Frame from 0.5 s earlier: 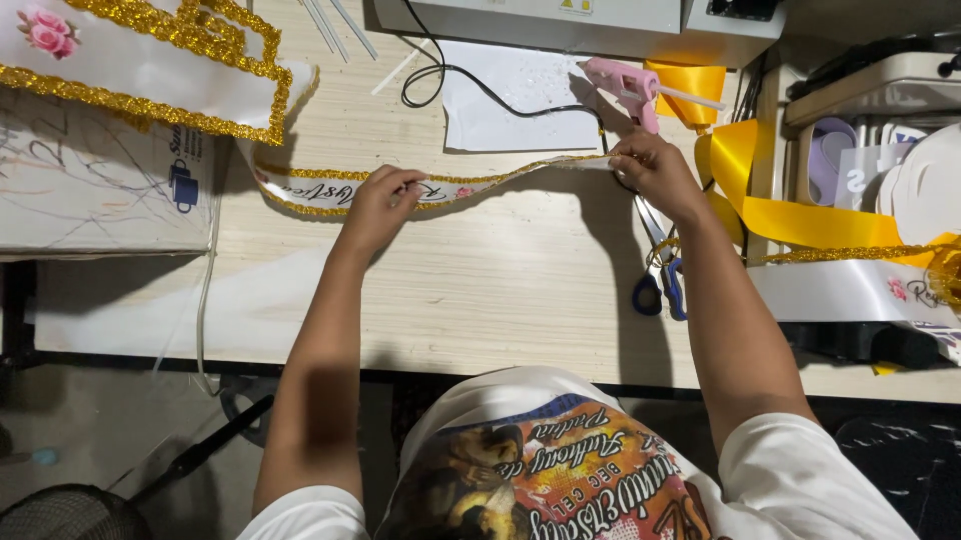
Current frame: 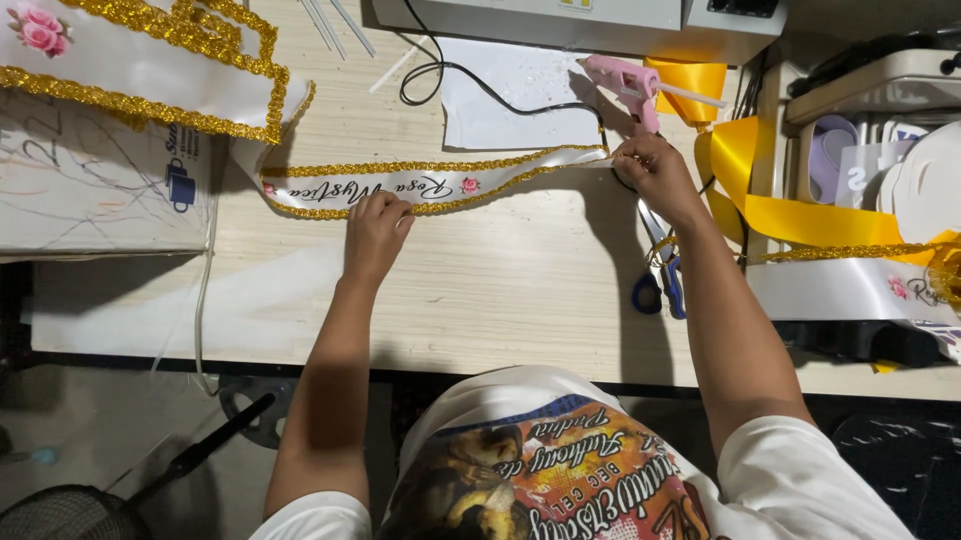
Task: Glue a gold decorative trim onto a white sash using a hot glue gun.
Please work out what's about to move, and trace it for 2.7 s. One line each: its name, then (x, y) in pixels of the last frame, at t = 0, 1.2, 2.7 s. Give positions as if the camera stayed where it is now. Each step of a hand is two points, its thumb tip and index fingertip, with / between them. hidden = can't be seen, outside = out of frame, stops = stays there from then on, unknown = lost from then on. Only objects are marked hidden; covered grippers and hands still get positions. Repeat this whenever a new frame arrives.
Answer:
white printed sash with gold edging: (413, 189) (431, 200) (415, 193)
blue-handled scissors: (658, 262) (647, 275) (588, 261)
loose gold trim strand: (796, 256) (792, 270) (748, 261)
left hand: (414, 221)/(408, 209) (593, 196)/(595, 207) (573, 173)/(573, 161)
right hand: (618, 162)/(617, 161) (651, 214)/(649, 190) (604, 316)/(569, 284)

